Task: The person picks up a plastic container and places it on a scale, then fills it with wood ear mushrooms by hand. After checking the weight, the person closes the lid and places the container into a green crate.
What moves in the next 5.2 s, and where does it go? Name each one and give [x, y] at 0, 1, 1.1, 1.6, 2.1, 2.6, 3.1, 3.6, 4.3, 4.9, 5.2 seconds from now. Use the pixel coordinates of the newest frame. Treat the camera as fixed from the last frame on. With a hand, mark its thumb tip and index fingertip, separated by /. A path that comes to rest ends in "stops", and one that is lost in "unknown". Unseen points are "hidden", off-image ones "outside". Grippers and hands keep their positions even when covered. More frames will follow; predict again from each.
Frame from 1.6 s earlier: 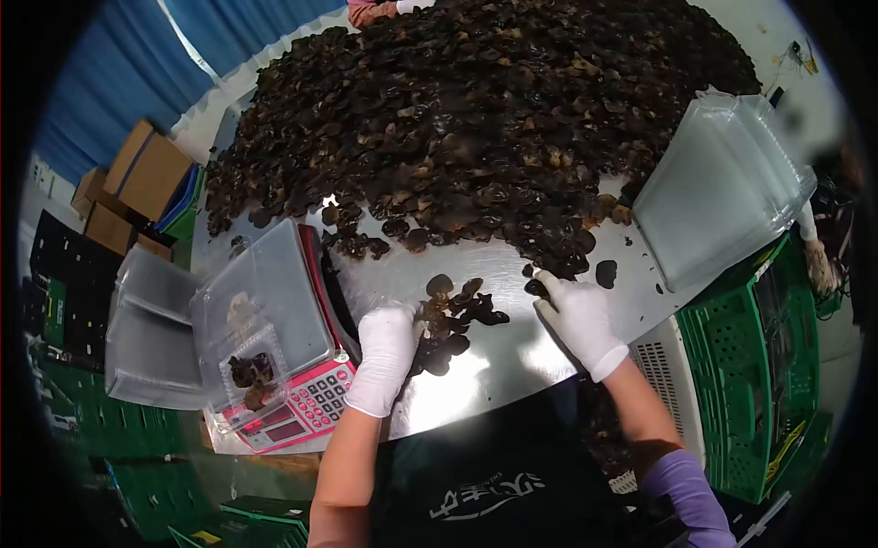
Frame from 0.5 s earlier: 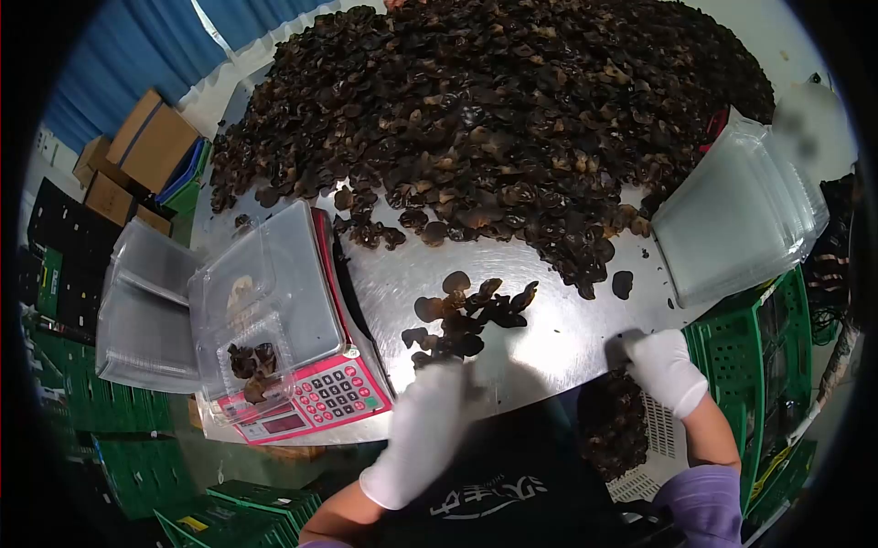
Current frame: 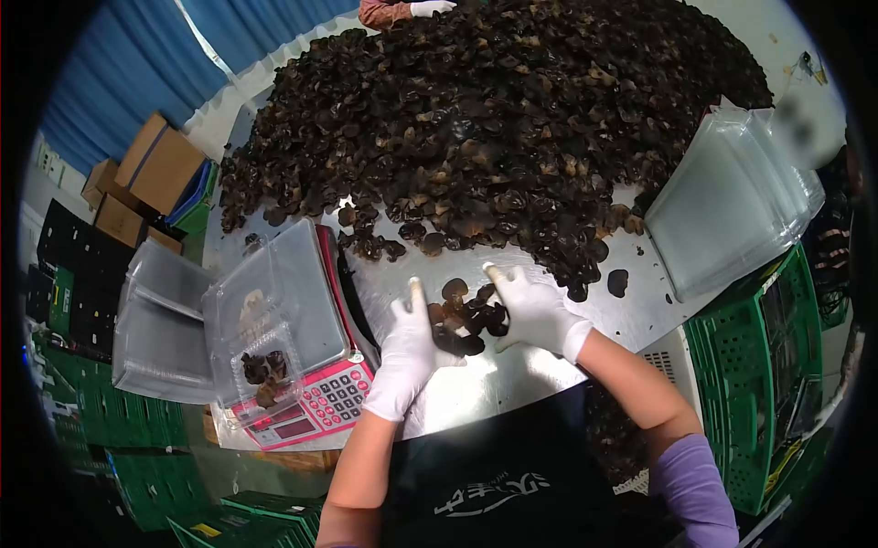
handful of wood ear mushrooms: [466, 318] [247, 366] [249, 376] [257, 360] stops
left hand: [456, 367]/[403, 282] [242, 390]/[215, 353] [245, 398]/[220, 361] [264, 385]/[218, 340] [421, 408]/[422, 380] [277, 376]/[269, 345] [539, 381]/[514, 328] [558, 376]/[561, 338] [475, 308]/[463, 287] [493, 359]/[456, 293] [517, 333]/[494, 277]
right hand: [500, 351]/[491, 269] [254, 378]/[235, 349] [256, 389]/[237, 359] [279, 364]/[246, 337] [563, 279]/[564, 252] [576, 294]/[615, 245] [579, 268]/[583, 236] [552, 303]/[556, 280] [528, 252]/[530, 249] [506, 328]/[500, 315] [511, 288]/[518, 285]

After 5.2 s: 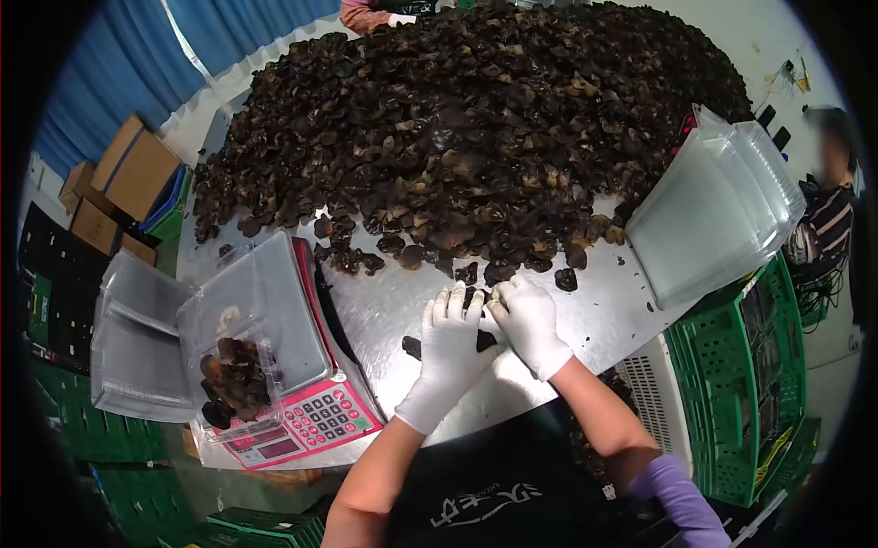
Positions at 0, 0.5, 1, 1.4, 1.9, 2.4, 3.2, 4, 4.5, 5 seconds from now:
handful of wood ear mushrooms: hidden [477, 349] [477, 349] [477, 349] [477, 349] [477, 349] [499, 327] [246, 372] stops
left hand: [500, 347]/[476, 291] [472, 287]/[471, 269] [481, 289]/[476, 273] [470, 292]/[464, 281] [437, 331]/[427, 303] [463, 422]/[404, 347] [477, 344]/[475, 309] [237, 410]/[187, 357] [163, 427]/[145, 406] [173, 427]/[159, 409]
right hand: [493, 301]/[500, 298] [541, 302]/[534, 274] [518, 343]/[514, 338] [541, 265]/[543, 253] [515, 260]/[525, 258] [556, 399]/[569, 317] [485, 352]/[482, 309] [240, 404]/[202, 339] [323, 308]/[316, 285] [427, 323]/[416, 300]

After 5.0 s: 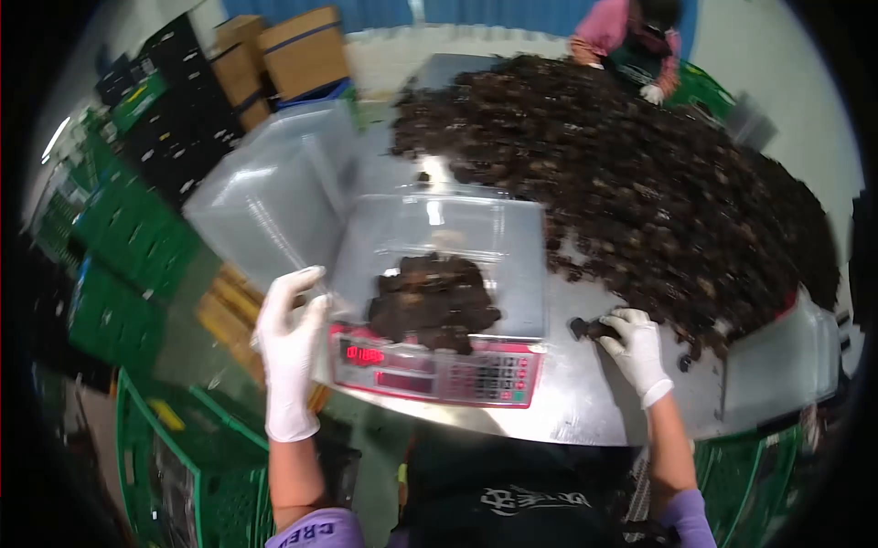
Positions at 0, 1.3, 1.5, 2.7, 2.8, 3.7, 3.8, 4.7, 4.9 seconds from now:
clear plastic clamshell container: [439, 274] [442, 269] [441, 269] [443, 291] [446, 293] [408, 319] [203, 385] [146, 475] hidden
left hand: [317, 301]/[314, 273] [424, 292]/[414, 264] [424, 293]/[415, 270] [375, 249]/[385, 230] [398, 311]/[387, 259] [318, 405]/[301, 361] [175, 472]/[162, 443] [132, 448]/[129, 453] [143, 333]/[125, 311]
right hand: [603, 342]/[605, 321] [588, 324]/[594, 312] [535, 283]/[539, 255] [559, 315]/[528, 323] [547, 321]/[519, 331] [516, 380]/[510, 349] [505, 380]/[497, 371] [487, 418]/[469, 397] [485, 419]/[476, 414]

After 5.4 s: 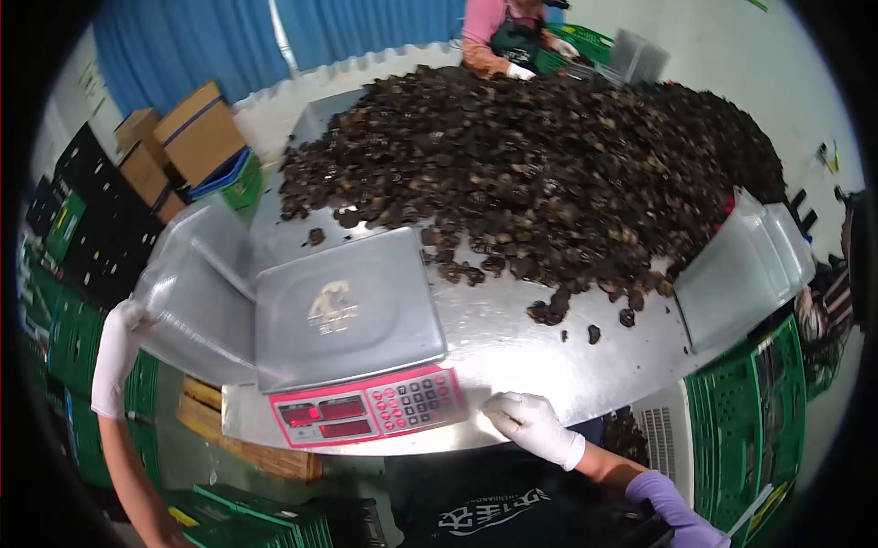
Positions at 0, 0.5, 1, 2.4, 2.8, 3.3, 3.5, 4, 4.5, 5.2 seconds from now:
clear plastic clamshell container: [185, 281] [162, 223] [352, 301] [363, 311] stops
left hand: [145, 330]/[143, 322] [138, 311]/[126, 290] [375, 388]/[350, 340] [568, 402]/[545, 350] [569, 401]/[546, 349] [555, 402]/[541, 349] [568, 398]/[547, 347] [540, 415]/[528, 368] [552, 360]/[549, 334] [523, 353]/[516, 338]
right hand: [492, 416]/[487, 411] [548, 328]/[552, 299] [432, 283]/[427, 234] [514, 179]/[523, 171] [475, 178]/[471, 162] [600, 314]/[597, 303] [639, 438]/[653, 413] [628, 371]/[632, 357] [580, 338]/[584, 328] [607, 367]/[614, 350]

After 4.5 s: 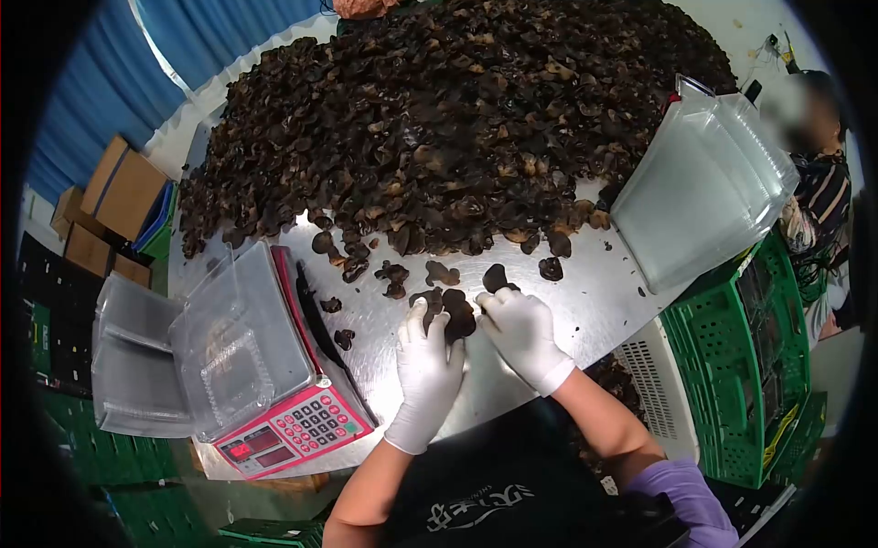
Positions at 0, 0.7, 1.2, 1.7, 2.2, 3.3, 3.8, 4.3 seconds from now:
handful of wood ear mushrooms: [447, 312] [447, 312] [447, 312] [447, 312] [447, 312] [447, 312] [436, 333] [450, 328]
wood ear mushroom piece: hidden hidden [476, 296] [546, 298] [576, 281] hidden hidden hidden
left hand: [455, 345]/[442, 317] [423, 342]/[409, 327] [437, 300]/[433, 284] [451, 296]/[442, 287] [517, 368]/[523, 355] [355, 337]/[344, 327] [402, 342]/[401, 326] [470, 344]/[447, 303]
right hand: [487, 312]/[490, 298] [522, 347]/[529, 324] [475, 307]/[473, 287] [552, 306]/[540, 292] [577, 293]/[563, 278] [449, 284]/[450, 275] [473, 305]/[462, 287] [613, 385]/[617, 364]

